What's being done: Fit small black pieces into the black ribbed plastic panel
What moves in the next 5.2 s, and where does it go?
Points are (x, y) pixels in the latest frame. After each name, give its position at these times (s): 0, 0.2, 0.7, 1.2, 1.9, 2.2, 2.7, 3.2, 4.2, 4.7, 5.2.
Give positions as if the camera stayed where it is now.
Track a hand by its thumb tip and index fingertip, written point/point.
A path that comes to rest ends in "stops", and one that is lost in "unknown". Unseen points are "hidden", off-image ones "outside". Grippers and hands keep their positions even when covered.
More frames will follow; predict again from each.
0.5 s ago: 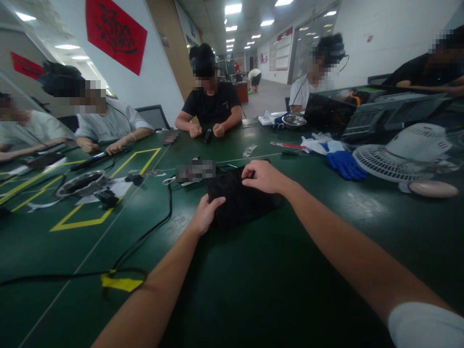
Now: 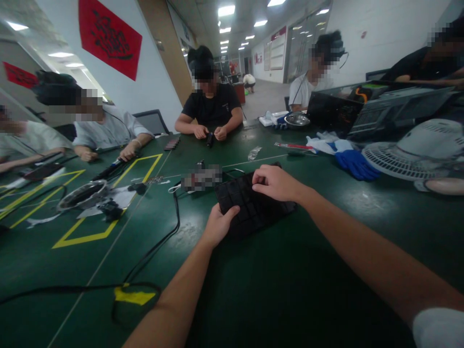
right hand: (254, 187)/(255, 187) (256, 185)/(256, 187) (257, 187)/(254, 186) (252, 186)/(254, 185) (255, 183)/(253, 185) (255, 187)/(252, 184) (251, 185)/(254, 184) (255, 184)/(256, 185) (255, 189)/(255, 185) (253, 183)/(256, 184) (265, 176)/(259, 175)

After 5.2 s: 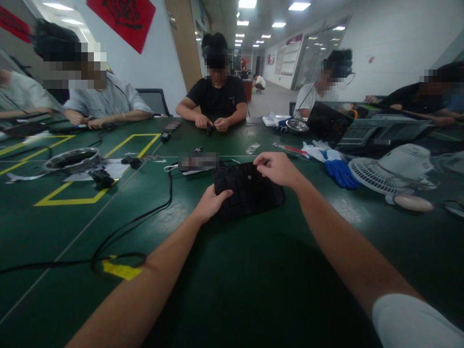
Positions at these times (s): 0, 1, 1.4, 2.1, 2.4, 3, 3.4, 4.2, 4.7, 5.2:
black ribbed plastic panel: (249, 189) (288, 165) (325, 161) (356, 163) (320, 172) (248, 191) (236, 200) (232, 241) (255, 231) (250, 234)
small black plastic bracket: hidden (277, 173) (313, 165) (310, 167) (310, 167) (310, 167) (310, 167) (305, 171) (296, 171) (291, 170)
left hand: (233, 192)/(231, 185) (237, 195)/(240, 190) (234, 193)/(238, 193) (234, 191)/(238, 195) (234, 191)/(238, 195) (220, 178)/(233, 184) (220, 188)/(225, 177) (225, 218)/(244, 205) (245, 209)/(258, 198) (219, 191)/(218, 189)
right hand: (260, 169)/(255, 167) (296, 184)/(294, 179) (329, 175)/(333, 171) (352, 172)/(359, 169) unknown

